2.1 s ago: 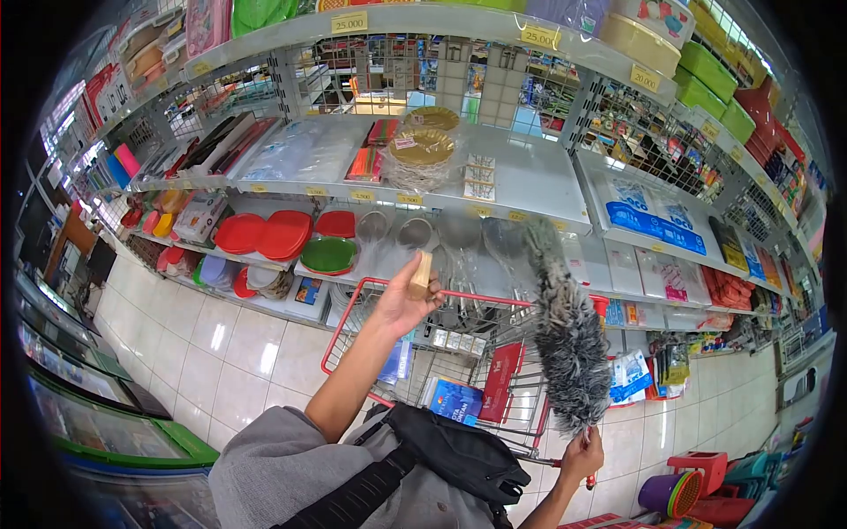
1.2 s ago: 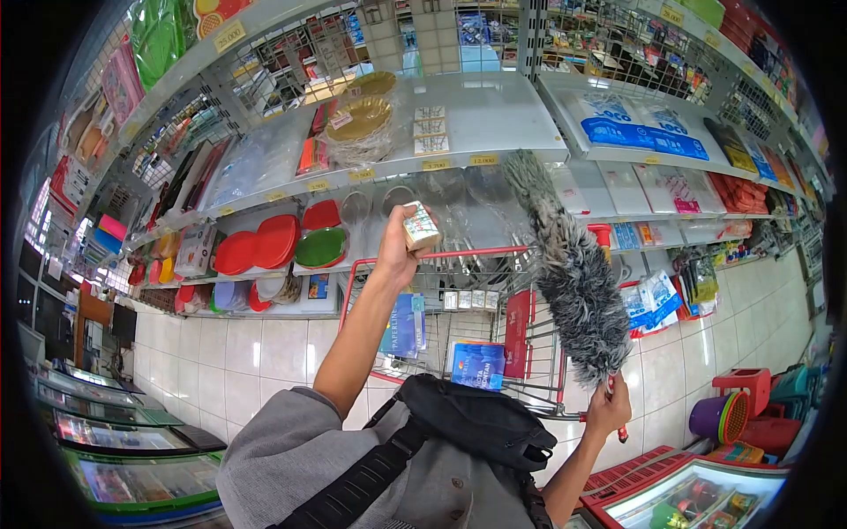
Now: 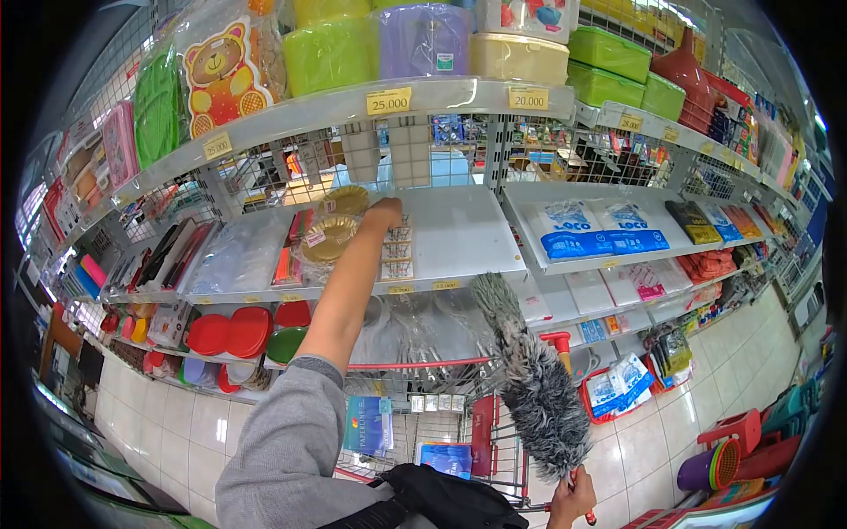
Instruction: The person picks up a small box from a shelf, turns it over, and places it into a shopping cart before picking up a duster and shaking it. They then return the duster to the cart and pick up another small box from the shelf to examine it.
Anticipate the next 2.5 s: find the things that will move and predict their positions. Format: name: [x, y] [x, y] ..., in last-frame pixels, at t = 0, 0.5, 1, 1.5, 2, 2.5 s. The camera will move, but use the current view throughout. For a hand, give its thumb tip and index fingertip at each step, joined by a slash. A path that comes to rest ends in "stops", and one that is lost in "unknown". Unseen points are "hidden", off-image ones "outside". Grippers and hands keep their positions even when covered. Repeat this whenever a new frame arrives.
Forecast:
gray fluffy duster: [536, 387] [544, 385] [538, 391] [540, 389] [529, 390] [584, 373]
left hand: [391, 218]/[397, 213] [424, 251]/[428, 236] [429, 376]/[430, 358] [426, 428]/[427, 412] [442, 451]/[440, 442] [422, 436]/[416, 433]

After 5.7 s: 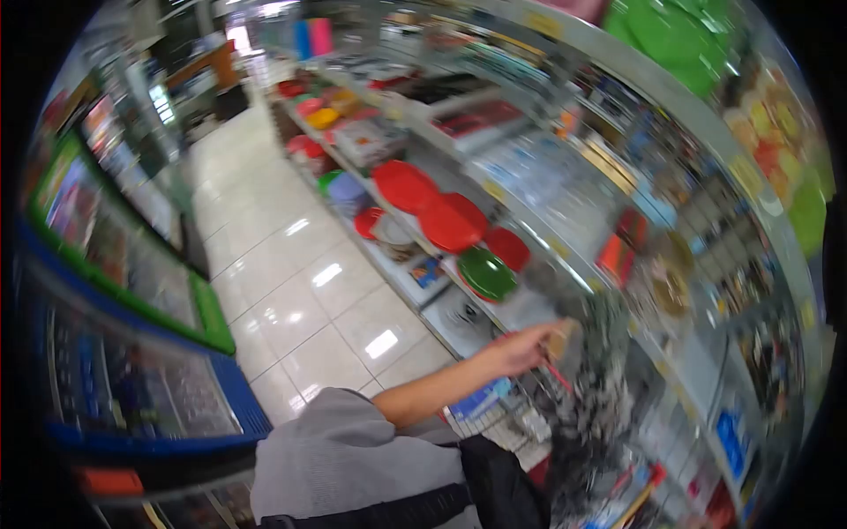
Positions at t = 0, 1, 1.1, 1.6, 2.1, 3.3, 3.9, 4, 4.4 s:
gray fluffy duster: hidden [570, 413] [570, 414] [570, 416] [586, 422] [566, 412] [560, 404] [567, 408] [576, 412]
small toothpick box: hidden [559, 317] [555, 317] [551, 320] [560, 311] [540, 318] [535, 320] [548, 312] [561, 318]

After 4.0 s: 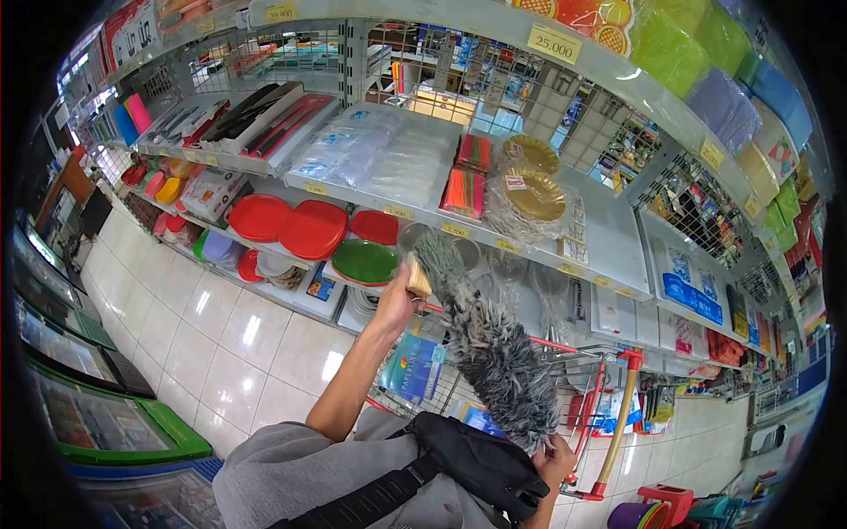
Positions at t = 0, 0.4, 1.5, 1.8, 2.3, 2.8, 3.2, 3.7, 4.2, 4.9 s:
gray fluffy duster: [494, 352] [505, 351] [500, 360] [519, 357] [500, 372] [598, 368] [636, 392] [636, 395] stops
small toothpick box: [417, 276] [428, 277] [408, 276] [412, 268] [412, 266] [483, 301] [554, 306] [620, 221] [571, 184] [572, 192]
left hand: [402, 264]/[424, 274] [422, 272]/[435, 272] [417, 284]/[410, 266] [414, 271]/[407, 262] [414, 270]/[411, 268] [469, 314]/[472, 286] [553, 312]/[556, 289] [618, 225]/[619, 205] [573, 184]/[577, 174] [581, 208]/[572, 187]
right hand: [542, 445]/[550, 434] [548, 445]/[556, 435] [549, 448]/[561, 436] [554, 449]/[564, 437] [555, 453]/[566, 441] [588, 465]/[596, 459] [610, 477]/[622, 473] stops

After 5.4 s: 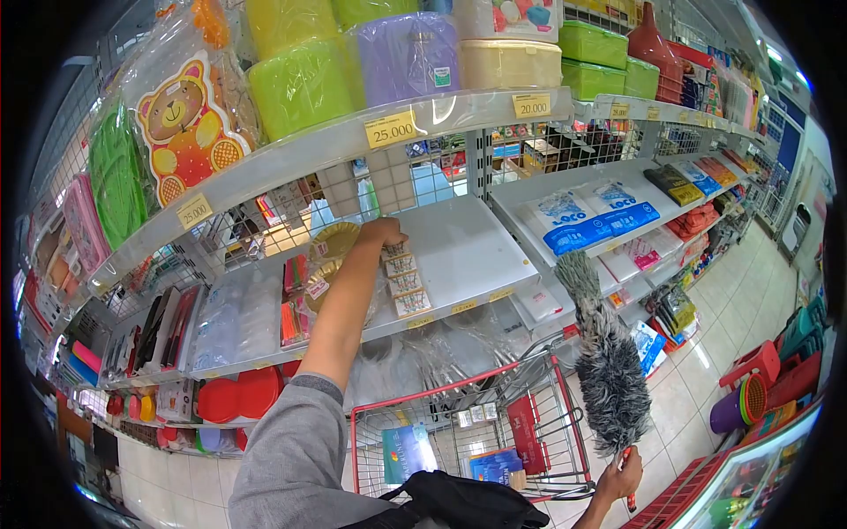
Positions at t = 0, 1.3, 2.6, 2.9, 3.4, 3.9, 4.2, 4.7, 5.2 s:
gray fluffy duster: [609, 364] [608, 361] [599, 373] [599, 375] [599, 370] [598, 366] [601, 363] [482, 429] [471, 428]
small toothpick box: [517, 479] [517, 479] [527, 476] [521, 481] [490, 471] [454, 433] [424, 418] [371, 408] [358, 409]
left hand: [406, 239]/[395, 232] [417, 248]/[406, 227] [513, 479]/[525, 474] [516, 481]/[523, 477] [485, 484]/[490, 467] [441, 428]/[468, 428] [412, 410]/[442, 406] [360, 391]/[381, 388] [347, 390]/[366, 389]
right hand: [623, 455]/[632, 448] [623, 453]/[632, 447] [621, 444]/[633, 441] [622, 443]/[633, 440] [624, 443]/[633, 438] [622, 447]/[631, 441] [622, 452]/[630, 442] [554, 496]/[557, 493] [550, 502]/[552, 496]

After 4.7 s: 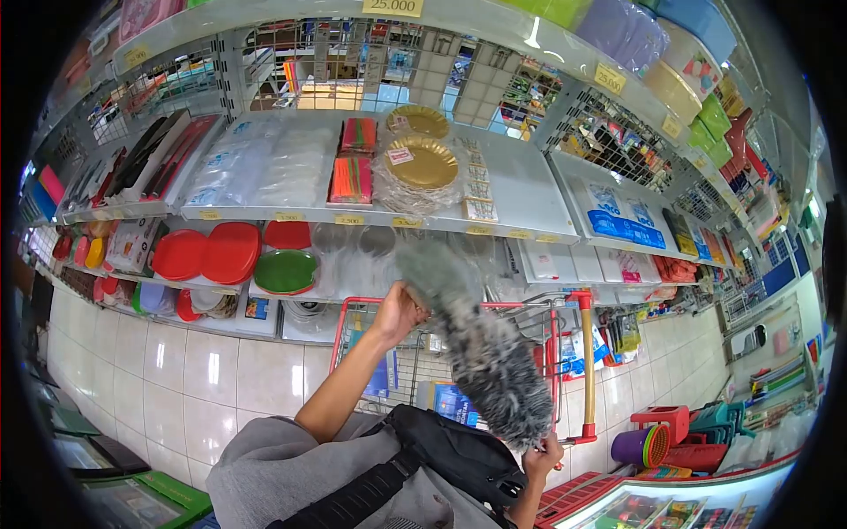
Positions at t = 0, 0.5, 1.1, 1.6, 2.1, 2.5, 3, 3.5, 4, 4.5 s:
gray fluffy duster: [486, 354] [477, 350] [480, 344] [489, 338] [485, 342] [490, 338] [488, 339] [472, 352] [474, 346] [477, 343]
small toothpick box: [418, 299] [402, 296] [394, 285] [385, 275] [383, 279] [388, 276] [385, 273] [375, 287] [393, 287] [394, 282]
left hand: [404, 278]/[427, 281] [390, 272]/[411, 278] [379, 271]/[401, 272] [392, 279]/[397, 260] [383, 292]/[385, 267] [391, 289]/[389, 264] [389, 271]/[380, 268] [376, 270]/[370, 275] [380, 270]/[399, 284] [379, 267]/[399, 295]

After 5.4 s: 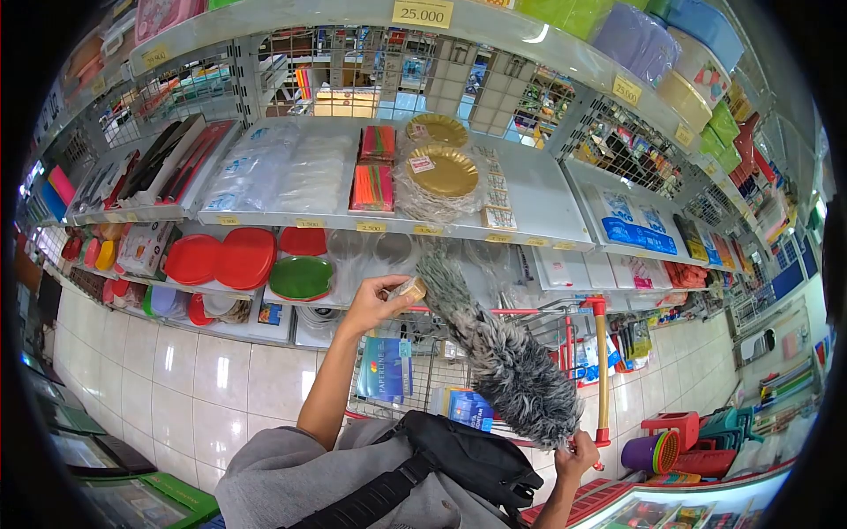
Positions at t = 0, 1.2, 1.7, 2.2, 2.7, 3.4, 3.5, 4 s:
gray fluffy duster: [506, 357] [527, 361] [631, 346] [636, 352] [650, 357] [667, 377] [673, 382] [684, 409]
small toothpick box: [409, 291] [436, 287] [518, 263] [501, 199] [501, 204] [491, 207] stops
left hand: [412, 299]/[412, 282] [431, 282]/[437, 273] [535, 263]/[524, 233] [513, 205]/[517, 194] [506, 229]/[516, 199] [512, 359]/[516, 353] [485, 370]/[484, 364] [446, 354]/[430, 344]
right hand: [565, 437]/[572, 438] [569, 444]/[572, 443] [605, 437]/[604, 434] [610, 434]/[606, 441] [614, 435]/[613, 434] [613, 437]/[611, 439] [614, 438]/[611, 439] [620, 442]/[613, 443]

